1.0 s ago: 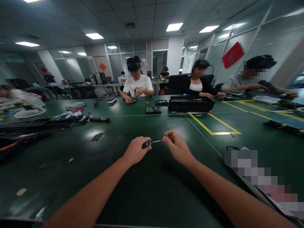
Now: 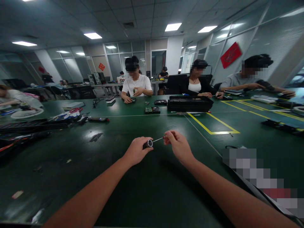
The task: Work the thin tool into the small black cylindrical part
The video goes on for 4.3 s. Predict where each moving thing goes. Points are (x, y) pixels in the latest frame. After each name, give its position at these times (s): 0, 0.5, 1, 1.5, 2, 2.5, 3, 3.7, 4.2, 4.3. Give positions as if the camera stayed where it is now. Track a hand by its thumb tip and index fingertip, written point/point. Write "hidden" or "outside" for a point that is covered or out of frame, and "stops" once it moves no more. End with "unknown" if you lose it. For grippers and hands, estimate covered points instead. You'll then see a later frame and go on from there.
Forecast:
right hand: (167, 131)/(164, 135) (164, 136)/(162, 139) (165, 136)/(161, 136) (171, 130)/(169, 135) (168, 131)/(166, 134) (165, 136)/(164, 138) (163, 137)/(160, 134) (165, 136)/(164, 134) (171, 130)/(170, 134) (173, 129)/(171, 132)

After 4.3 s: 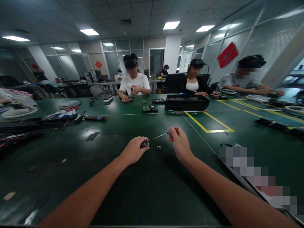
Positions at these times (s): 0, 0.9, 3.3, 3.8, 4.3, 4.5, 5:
small black cylindrical part: (145, 144) (154, 145) hidden hidden hidden hidden hidden
small black cylindrical part: hidden hidden hidden hidden (43, 141) (84, 129) (144, 138)
left hand: (149, 147)/(149, 142) (159, 148)/(157, 146) unknown
right hand: (170, 127)/(168, 130) (175, 125)/(172, 128) (171, 127)/(168, 131) (170, 127)/(167, 131) (164, 130)/(162, 132) (163, 132)/(160, 130) (167, 129)/(163, 128)

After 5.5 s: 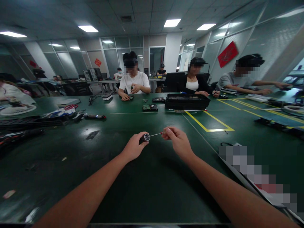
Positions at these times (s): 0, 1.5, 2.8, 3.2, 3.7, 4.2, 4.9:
thin screwdriver with red handle: (161, 133) (160, 139) (160, 139) (160, 139) (164, 135) (169, 129) (170, 128)
small black cylindrical part: (145, 138) (145, 140) (145, 140) (146, 142) (147, 141) (144, 137) (157, 144)
left hand: (148, 143)/(150, 135) (147, 144)/(150, 137) (147, 144)/(150, 136) (148, 145)/(150, 138) (148, 144)/(151, 137) (146, 142)/(148, 135) (161, 149)/(159, 146)
right hand: (166, 129)/(163, 131) (163, 132)/(158, 134) (162, 132)/(159, 136) (163, 133)/(159, 133) (169, 127)/(167, 131) (174, 124)/(172, 127) (176, 124)/(173, 126)

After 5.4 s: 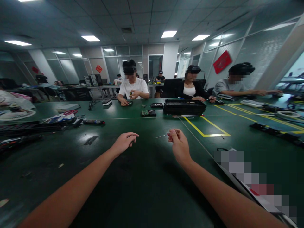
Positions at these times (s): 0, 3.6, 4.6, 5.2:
thin screwdriver with red handle: (167, 134) (162, 140) (156, 139) (156, 140)
small black cylindrical part: hidden (49, 140) (140, 144) (141, 145)
left hand: (136, 137)/(138, 137) (48, 137)/(52, 135) (143, 148)/(144, 143) (144, 148)/(146, 141)
right hand: (172, 130)/(169, 132) (164, 132)/(164, 139) (161, 137)/(158, 136) (160, 137)/(157, 138)

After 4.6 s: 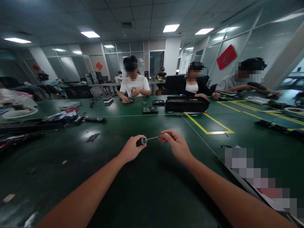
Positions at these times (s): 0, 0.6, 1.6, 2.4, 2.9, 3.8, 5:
thin screwdriver with red handle: (158, 137) (159, 138) (160, 141) (159, 139) (159, 139) (161, 138) (167, 135)
small black cylindrical part: (142, 142) (143, 142) (145, 145) (145, 144) (145, 145) (146, 147) (142, 139)
left hand: (145, 145)/(146, 140) (147, 146)/(148, 138) (148, 148)/(150, 141) (148, 147)/(149, 140) (149, 148)/(150, 142) (150, 151)/(152, 143) (145, 142)/(145, 133)
right hand: (164, 134)/(160, 134) (163, 134)/(160, 135) (163, 136)/(160, 137) (161, 137)/(160, 135) (161, 136)/(161, 135) (164, 133)/(162, 136) (169, 131)/(167, 134)

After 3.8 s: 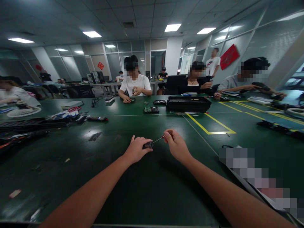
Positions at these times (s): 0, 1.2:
thin screwdriver with red handle: (162, 137) (168, 134)
small black cylindrical part: (148, 146) (143, 138)
left hand: (152, 150)/(153, 142) (146, 141)/(147, 132)

